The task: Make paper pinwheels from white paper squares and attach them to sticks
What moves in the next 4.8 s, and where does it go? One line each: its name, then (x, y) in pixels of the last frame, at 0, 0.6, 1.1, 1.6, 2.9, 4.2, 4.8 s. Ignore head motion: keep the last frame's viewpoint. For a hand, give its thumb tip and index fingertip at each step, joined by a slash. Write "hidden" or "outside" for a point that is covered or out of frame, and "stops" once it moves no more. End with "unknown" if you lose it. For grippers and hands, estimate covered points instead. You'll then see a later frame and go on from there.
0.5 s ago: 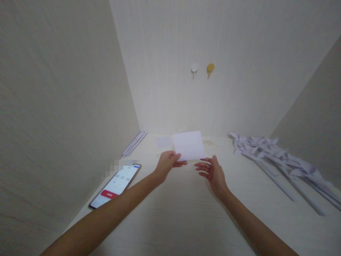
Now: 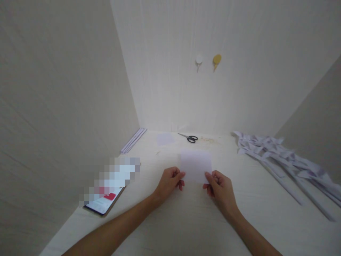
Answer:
white paper square: (196, 166) (195, 167) (195, 167) (191, 162) (196, 172) (192, 180) (188, 177)
left hand: (185, 172)/(180, 178) (185, 172)/(179, 179) (185, 172)/(178, 179) (181, 169)/(176, 176) (186, 175)/(182, 182) (180, 167)/(175, 177) (179, 168)/(175, 175)
right hand: (205, 172)/(209, 182) (205, 173)/(209, 183) (205, 173)/(208, 183) (211, 170)/(210, 176) (209, 171)/(210, 180) (205, 175)/(210, 185) (206, 181)/(199, 177)

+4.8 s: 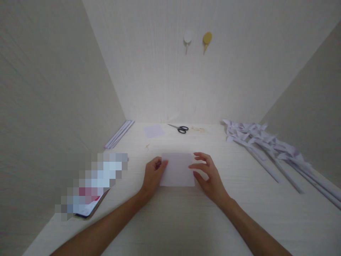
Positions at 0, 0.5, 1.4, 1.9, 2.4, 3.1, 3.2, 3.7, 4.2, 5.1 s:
white paper square: (177, 169) (178, 175) (184, 183) (185, 177) (189, 181) (190, 186) (190, 186) (189, 185) (189, 188) (189, 185)
left hand: (168, 161)/(164, 168) (174, 166)/(176, 170) (181, 176)/(182, 185) (183, 177)/(184, 172) (181, 176)/(183, 173) (182, 179)/(184, 177) (182, 179)/(184, 177) (182, 178)/(182, 176) stops
right hand: (196, 172)/(189, 168) (188, 177)/(185, 180) (189, 172)/(190, 174) (194, 168)/(193, 170) (192, 171)/(190, 166) (195, 175)/(190, 171) (195, 175)/(190, 171) (195, 174)/(189, 170) (193, 176)/(189, 173) (192, 173)/(189, 168)

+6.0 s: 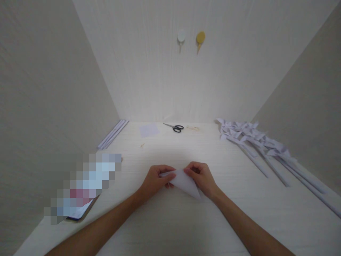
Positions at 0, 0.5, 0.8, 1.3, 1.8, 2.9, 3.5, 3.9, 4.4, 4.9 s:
white paper square: (185, 182) (186, 177) (185, 177) (184, 174) (184, 176) (184, 176) (184, 177) (184, 177) (183, 178) (180, 177)
left hand: (176, 175)/(176, 173) (174, 171)/(175, 169) (173, 168)/(170, 170) (171, 165)/(171, 162) (170, 165)/(171, 163) (169, 168)/(171, 164) (168, 168)/(170, 165) (168, 168)/(169, 166) (168, 167)/(169, 163) (170, 164)/(173, 169)

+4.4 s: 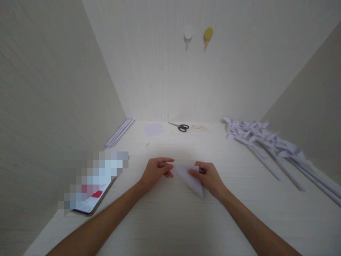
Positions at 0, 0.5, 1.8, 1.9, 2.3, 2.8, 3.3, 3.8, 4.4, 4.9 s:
white paper square: (189, 177) (186, 177) (178, 183) (176, 184) (177, 182) (178, 178) (178, 178) (180, 173) (183, 167) (185, 163)
left hand: (174, 166)/(175, 162) (176, 163)/(179, 168) (168, 159)/(170, 166) (168, 160)/(170, 166) (170, 160)/(169, 170) (175, 162)/(172, 171) (175, 163)/(173, 172) (178, 165)/(176, 175) (180, 168)/(179, 176) (181, 169)/(181, 178)
right hand: (189, 170)/(196, 176) (186, 168)/(190, 174) (180, 180)/(188, 186) (179, 181)/(188, 187) (179, 178)/(187, 185) (181, 175)/(186, 182) (181, 175)/(186, 181) (183, 171)/(187, 179) (186, 167)/(191, 174) (190, 163)/(193, 171)

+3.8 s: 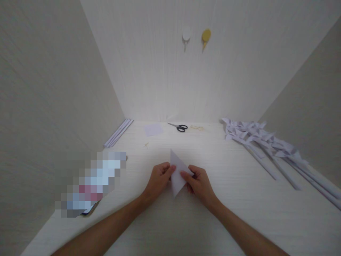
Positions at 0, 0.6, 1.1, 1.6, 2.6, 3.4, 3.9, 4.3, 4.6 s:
white paper square: (178, 174) (181, 167) (183, 164) (186, 162) (189, 159) (188, 163) (182, 174) (179, 168) (178, 169)
left hand: (176, 165)/(174, 175) (178, 168)/(177, 176) (179, 169)/(179, 178) (180, 170)/(179, 177) (179, 172)/(176, 180) (168, 159)/(170, 170) (174, 165)/(173, 169) (171, 162)/(166, 168) (173, 165)/(168, 170)
right hand: (181, 171)/(185, 179) (184, 167)/(189, 174) (188, 164)/(191, 171) (190, 161)/(193, 169) (193, 159)/(195, 166) (193, 164)/(191, 160) (191, 170)/(182, 167) (179, 183)/(170, 183) (178, 188)/(170, 186)

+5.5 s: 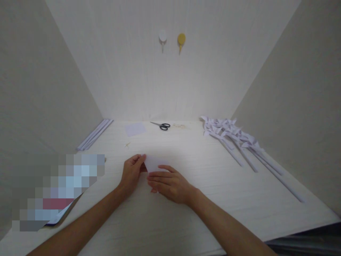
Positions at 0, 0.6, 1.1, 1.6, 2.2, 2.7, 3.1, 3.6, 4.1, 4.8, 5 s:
white paper square: (155, 167) (152, 166) (151, 175) (155, 183) (162, 167) (162, 170) (162, 172) (162, 173) (162, 171) (164, 170) (164, 171)
left hand: (147, 156)/(145, 162) (143, 155)/(142, 165) (144, 155)/(144, 163) (151, 159)/(151, 167) (164, 178)/(162, 156) (155, 165)/(162, 162) (151, 162)/(157, 164) (158, 166)/(159, 173) (157, 164)/(157, 172) (149, 177)/(166, 162) (149, 177)/(167, 164)
right hand: (155, 190)/(148, 187) (151, 207)/(142, 189) (165, 166)/(158, 163) (160, 174)/(157, 173) (169, 162)/(165, 156) (165, 165)/(172, 148) (164, 165)/(165, 160) (164, 163)/(169, 165) (166, 161)/(165, 163) (170, 157)/(169, 161) (170, 157)/(168, 161)

